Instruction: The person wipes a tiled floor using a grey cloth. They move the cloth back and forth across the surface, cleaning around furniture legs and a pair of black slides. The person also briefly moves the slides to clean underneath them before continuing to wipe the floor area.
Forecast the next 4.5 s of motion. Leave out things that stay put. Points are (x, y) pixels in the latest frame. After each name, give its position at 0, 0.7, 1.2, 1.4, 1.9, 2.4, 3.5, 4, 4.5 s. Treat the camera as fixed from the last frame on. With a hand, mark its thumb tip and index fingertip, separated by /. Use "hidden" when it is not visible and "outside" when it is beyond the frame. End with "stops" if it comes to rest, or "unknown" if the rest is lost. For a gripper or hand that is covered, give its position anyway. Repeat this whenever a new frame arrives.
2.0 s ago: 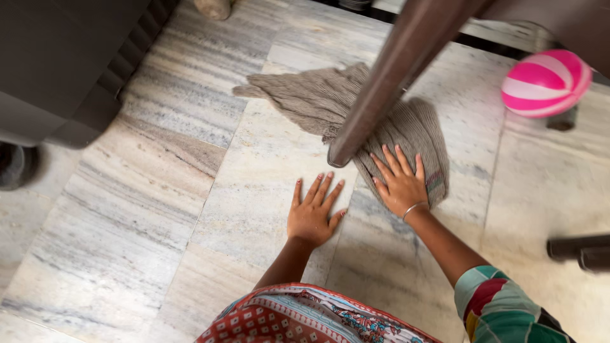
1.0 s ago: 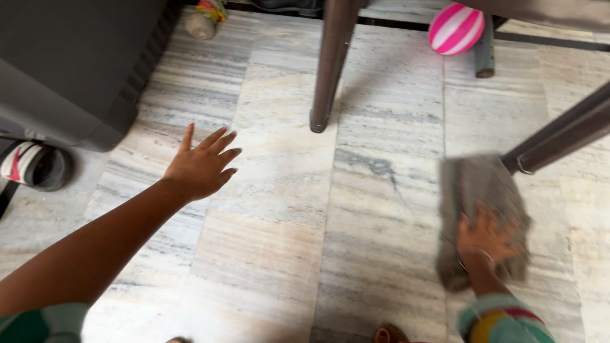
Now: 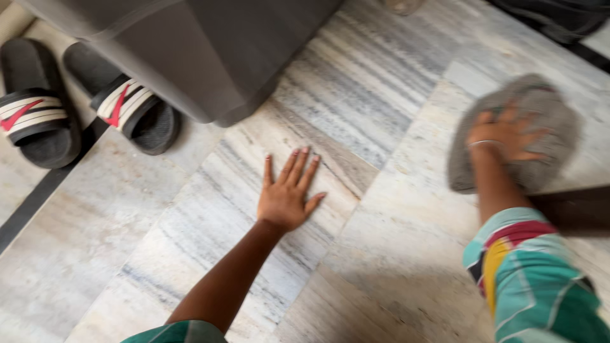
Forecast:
grey cloth: (518, 133) (354, 73) (278, 175) (204, 247) (400, 229) outside outside outside outside
left hand: (325, 195)/(318, 158) (319, 194)/(314, 158) (275, 207)/(259, 182) (286, 221)/(269, 187) (353, 225)/(348, 189) (371, 242)/(371, 206) outside outside outside
right hand: (487, 113)/(517, 100) (294, 78)/(302, 63) (228, 206)/(234, 175) (168, 341)/(158, 306) (365, 250)/(381, 224) (435, 341)/(470, 337) outside unknown

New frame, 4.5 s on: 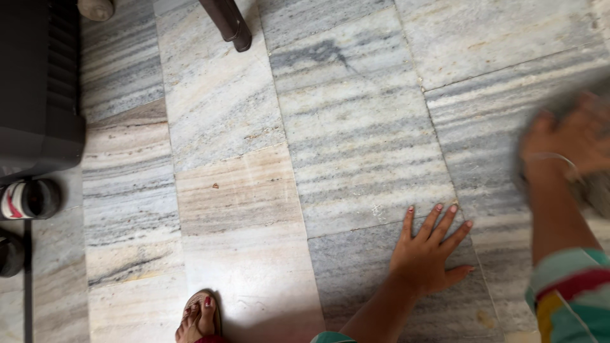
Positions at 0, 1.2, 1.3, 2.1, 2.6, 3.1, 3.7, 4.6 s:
grey cloth: (570, 152) outside outside (325, 276) (488, 293) outside (121, 296) outside
left hand: (471, 270)/(468, 223) (466, 269)/(468, 228) (466, 268)/(468, 227) (357, 272)/(341, 237) (201, 287)/(204, 268) outside/(107, 338) outside/(82, 342) outside
right hand: (495, 98)/(534, 71) outside outside outside/(296, 319) (464, 320)/(477, 295) outside (116, 339)/(110, 305) outside

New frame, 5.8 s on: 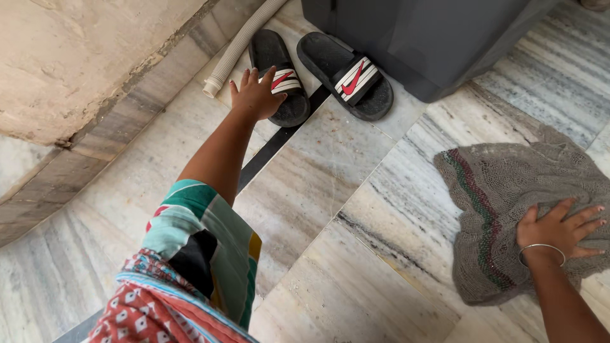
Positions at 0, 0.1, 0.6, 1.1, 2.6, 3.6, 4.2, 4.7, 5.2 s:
grey cloth: (524, 210) (517, 206) (398, 161) (349, 120) (420, 217) outside outside outside outside
black slide with red swoosh: (279, 78) (279, 78) (312, 95) (201, 69) (281, 86) (281, 86) (281, 86) (281, 86) hidden
black slide with red swoosh: (345, 76) (345, 76) (350, 71) (228, 20) (309, 66) (309, 66) (309, 66) (309, 66) hidden
left hand: (288, 95)/(273, 66) (292, 88)/(277, 57) (353, 78)/(344, 76) (175, 0)/(179, 7) outside/(450, 337) outside outside outside outside
right hand: (533, 208)/(574, 200) (514, 194)/(549, 180) (371, 150)/(391, 125) (321, 89)/(341, 70) (427, 239)/(461, 230) outside unknown

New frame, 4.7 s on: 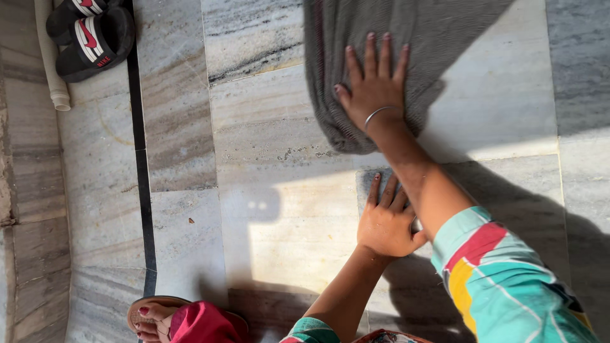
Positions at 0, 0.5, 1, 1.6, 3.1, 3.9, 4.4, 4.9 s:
grey cloth: (386, 57) (323, 155) outside outside (454, 257) outside (145, 278) (335, 213)
left hand: (433, 225)/(428, 185) (429, 224)/(432, 194) (439, 227)/(455, 200) (439, 235)/(445, 200) (145, 323)/(131, 304) outside (121, 339)/(105, 326) (147, 325)/(130, 309)
right hand: (340, 91)/(352, 54) (341, 145)/(336, 113) outside outside (396, 224)/(423, 200) outside (159, 277)/(147, 257) (327, 218)/(361, 200)

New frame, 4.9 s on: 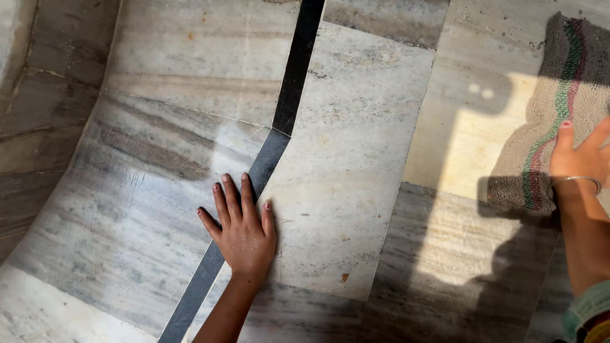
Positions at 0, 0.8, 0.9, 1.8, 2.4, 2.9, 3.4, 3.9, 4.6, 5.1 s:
grey cloth: (558, 124) (231, 249) (232, 254) outside outside outside outside (226, 232) outside (363, 257)
left hand: (266, 201)/(242, 174) (227, 224)/(206, 180) (272, 236)/(250, 188) outside outside outside (258, 338)/(257, 306) outside/(178, 325) outside/(135, 317) outside/(141, 317)
right hand: (563, 124)/outside (218, 321)/(197, 288) (231, 304)/(215, 270) outside outside outside (495, 342)/(536, 342) (191, 292)/(171, 259) outside (328, 241)/(361, 217)

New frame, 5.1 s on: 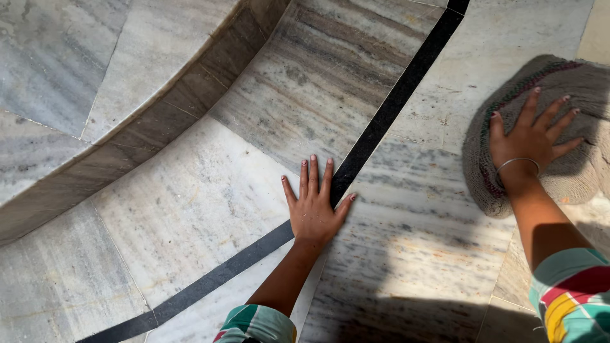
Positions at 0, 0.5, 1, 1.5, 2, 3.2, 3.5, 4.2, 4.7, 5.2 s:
grey cloth: (539, 133) (214, 205) (296, 151) (529, 81) (318, 61) outside (568, 217) (411, 209) outside outside
left hand: (353, 193)/(330, 159) (265, 168)/(227, 139) (302, 177)/(278, 153) (303, 163)/(278, 138) (286, 166)/(265, 141) (405, 195)/(405, 165) (407, 194)/(405, 164) (400, 215)/(395, 181) outside outside
right hand: (498, 120)/(538, 95) (217, 275)/(193, 248) (309, 164)/(305, 131) (513, 66)/(558, 44) (246, 109)/(252, 73) outside unknown

